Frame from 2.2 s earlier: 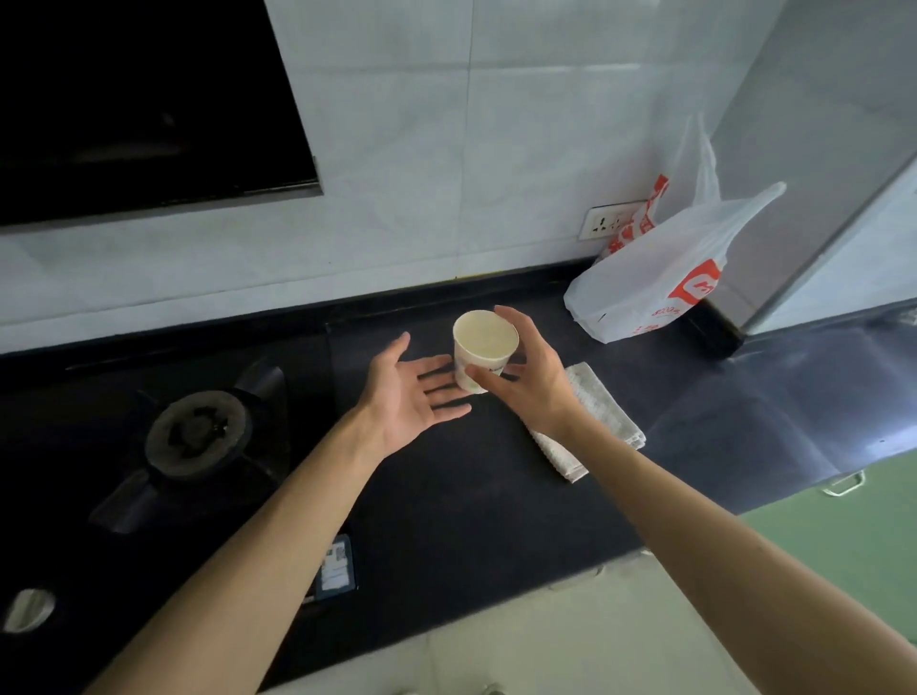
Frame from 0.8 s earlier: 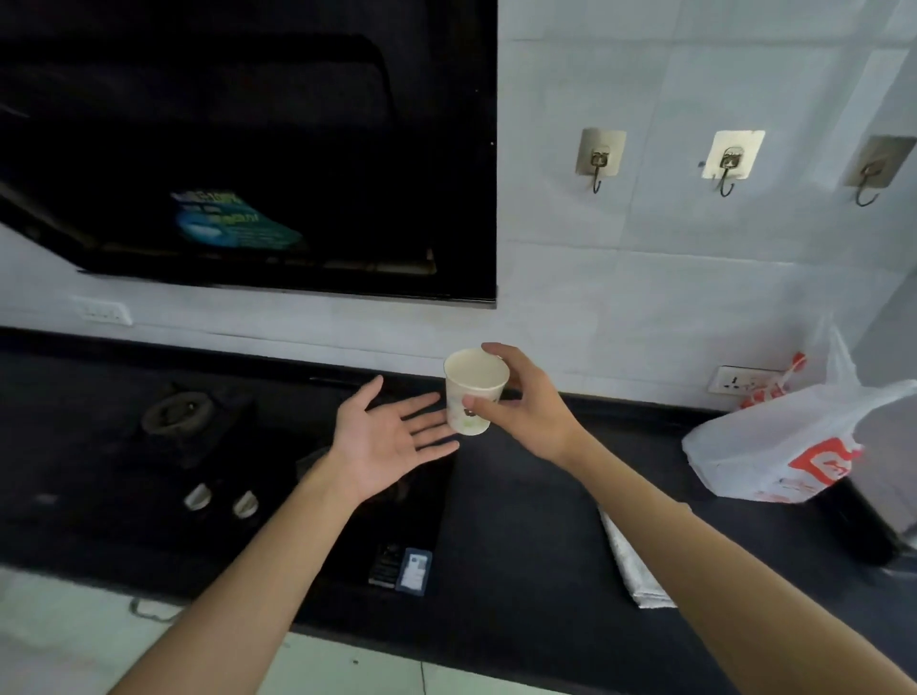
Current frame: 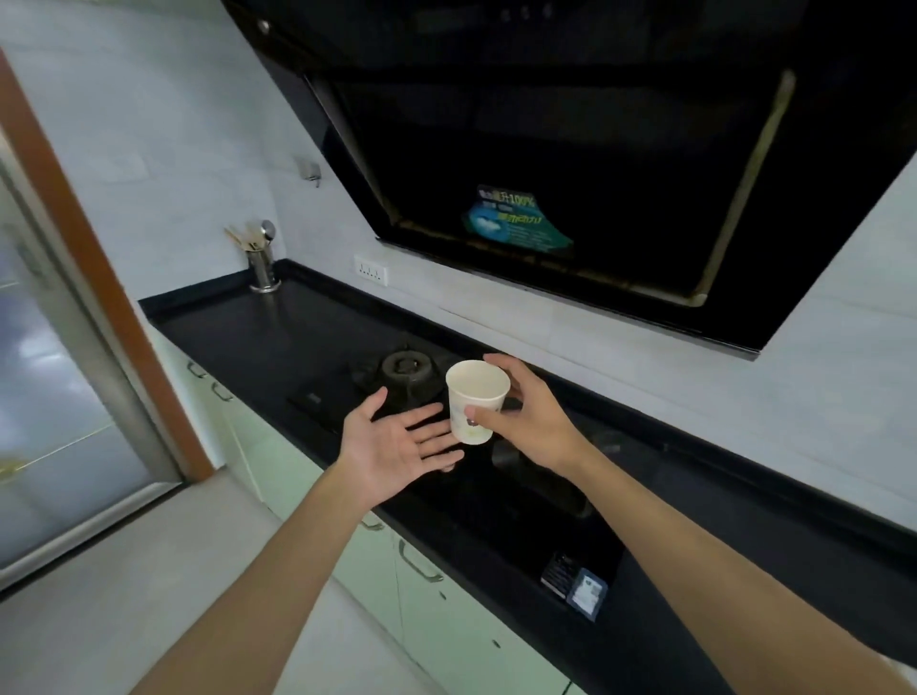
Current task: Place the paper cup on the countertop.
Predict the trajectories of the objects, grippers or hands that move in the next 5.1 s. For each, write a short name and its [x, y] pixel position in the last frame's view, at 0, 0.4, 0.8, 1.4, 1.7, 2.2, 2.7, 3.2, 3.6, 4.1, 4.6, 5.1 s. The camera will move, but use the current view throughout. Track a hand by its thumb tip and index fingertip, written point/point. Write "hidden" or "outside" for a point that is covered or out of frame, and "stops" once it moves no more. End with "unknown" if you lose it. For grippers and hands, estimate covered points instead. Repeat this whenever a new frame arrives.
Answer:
white paper cup: [476, 400] [361, 381] [259, 369] [167, 330] [150, 304] [143, 289] [114, 268] [107, 258] [134, 246] [199, 244] [251, 259] [249, 270]
left hand: [398, 388]/[445, 413] [296, 374]/[347, 399] [198, 364]/[254, 388] [104, 333]/[163, 351] [91, 309]/[147, 323] [90, 299]/[140, 311] [73, 274]/[119, 291] [67, 262]/[111, 280] [99, 246]/[135, 265] [176, 243]/[201, 261] [238, 259]/[256, 275] [244, 267]/[258, 284]
right hand: [465, 414]/[483, 359] [351, 392]/[370, 344] [248, 379]/[271, 334] [160, 344]/[171, 305] [146, 318]/[150, 282] [139, 302]/[141, 271] [110, 279]/[115, 252] [102, 268]/[109, 242] [131, 254]/[138, 234] [195, 253]/[205, 235] [245, 266]/[263, 252] [242, 277]/[263, 264]

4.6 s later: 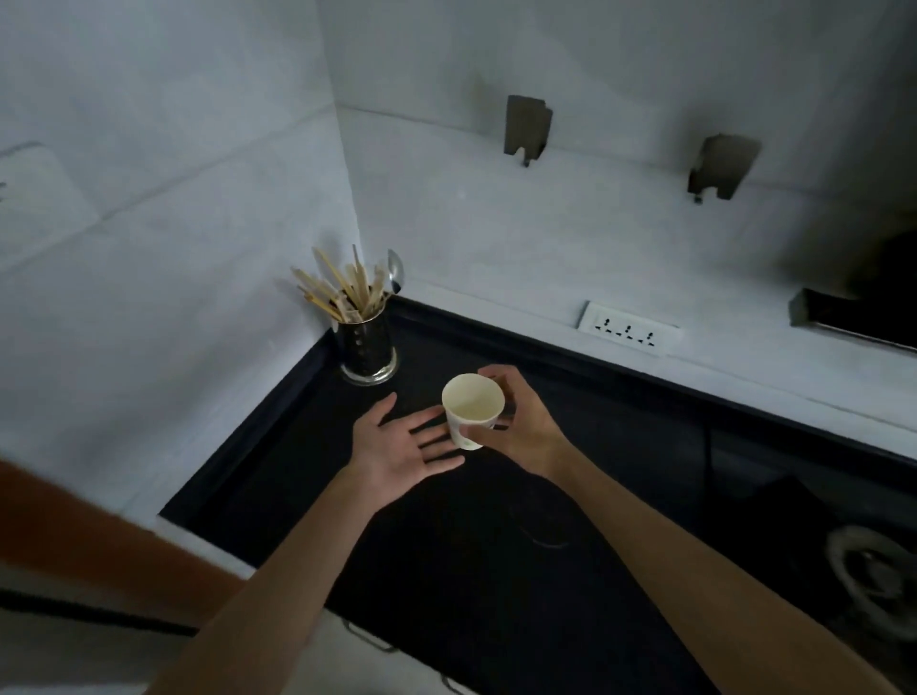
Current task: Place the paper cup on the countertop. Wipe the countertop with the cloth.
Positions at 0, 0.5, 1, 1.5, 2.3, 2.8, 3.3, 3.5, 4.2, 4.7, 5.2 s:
white paper cup: [471, 410] [476, 439] [478, 488] [477, 522] [477, 525] [477, 525] [477, 525] [477, 525] [477, 525] hidden hidden
left hand: [405, 396]/[448, 416] [416, 406]/[456, 435] [424, 444]/[461, 476] [407, 473]/[439, 502] [432, 461]/[441, 470] [502, 425]/[504, 376] [593, 442]/[585, 395] [653, 486]/[641, 433] outside unknown
right hand: [462, 431]/[479, 378] [462, 460]/[492, 410] [462, 509]/[496, 462] [459, 544]/[494, 500] [464, 563]/[501, 484] [525, 469]/[572, 406] [661, 496]/[741, 430] [754, 555]/[851, 489] outside unknown

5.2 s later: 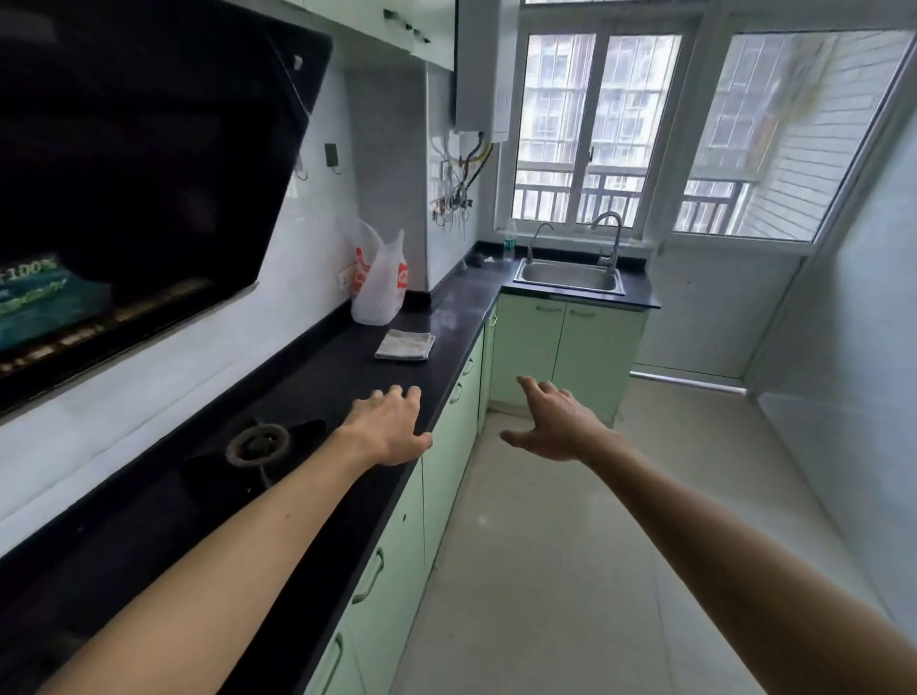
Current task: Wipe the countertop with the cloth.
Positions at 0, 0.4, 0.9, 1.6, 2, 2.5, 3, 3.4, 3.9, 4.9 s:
left hand: [428, 434]/[412, 393] [447, 394]/[435, 359] [497, 345]/[485, 319] [541, 315]/[529, 296] [528, 293]/[519, 279] [497, 266]/[488, 254] [454, 257]/[443, 248] [417, 258]/[402, 254] [373, 307]/[350, 306] [385, 389]/[356, 395]
right hand: [500, 434]/[522, 371] [508, 401]/[531, 349] [549, 356]/[565, 317] [583, 320]/[595, 291] [561, 300]/[574, 277] [526, 272]/[536, 252] [483, 264]/[486, 246] [441, 258]/[436, 244] [397, 299]/[381, 289] [401, 354]/[389, 342]

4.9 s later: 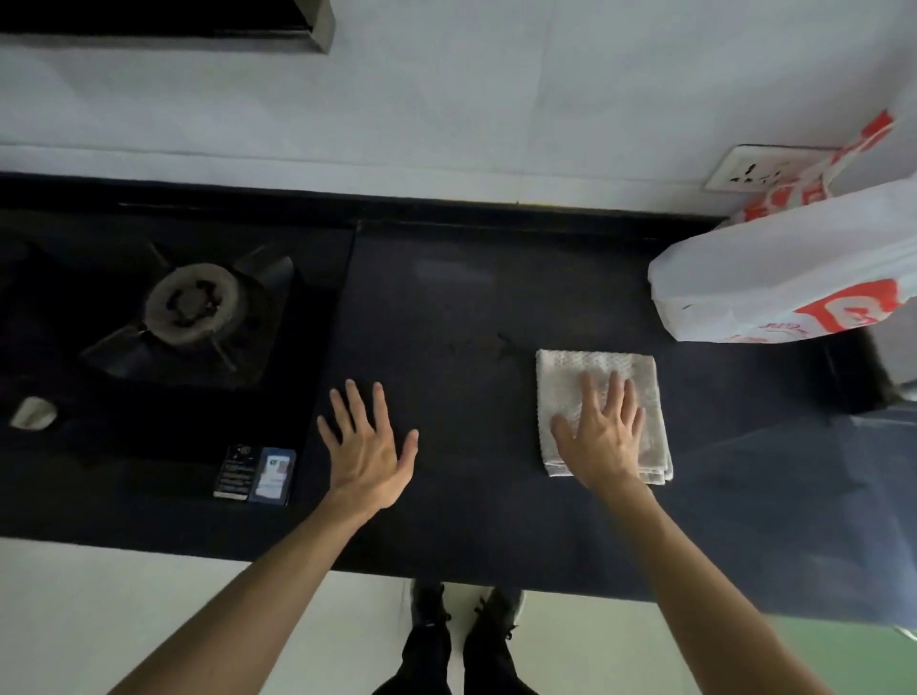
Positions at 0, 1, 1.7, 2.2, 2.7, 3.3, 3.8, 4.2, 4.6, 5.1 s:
folded light gray cloth: [602, 414] [496, 343] [466, 328] [490, 345] [518, 407] [487, 415] [457, 404] [602, 402] [473, 376] [563, 362]
right hand: [558, 417]/[591, 373] [444, 347]/[469, 301] [415, 340]/[433, 292] [439, 365]/[447, 315] [475, 444]/[468, 384] [444, 452]/[439, 389] [406, 429]/[411, 373] [551, 412]/[564, 362] [422, 394]/[433, 342] [506, 360]/[535, 314]

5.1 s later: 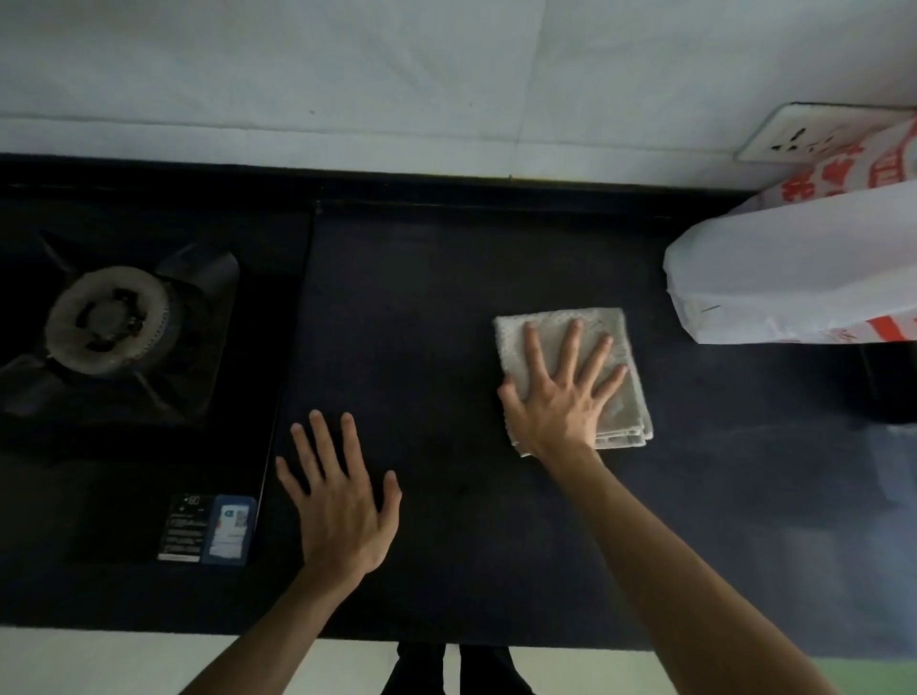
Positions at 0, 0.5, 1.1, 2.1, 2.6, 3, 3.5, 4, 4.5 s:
folded light gray cloth: [572, 380] [514, 374] [459, 394] [567, 298] [406, 332] [387, 268] [376, 255] [371, 253] [362, 259]
right hand: [504, 377]/[536, 321] [457, 390]/[474, 330] [407, 394]/[423, 343] [510, 285]/[542, 245] [351, 330]/[376, 279] [331, 263]/[358, 219] [319, 249]/[343, 206] [314, 253]/[333, 208] [383, 320]/[387, 278]

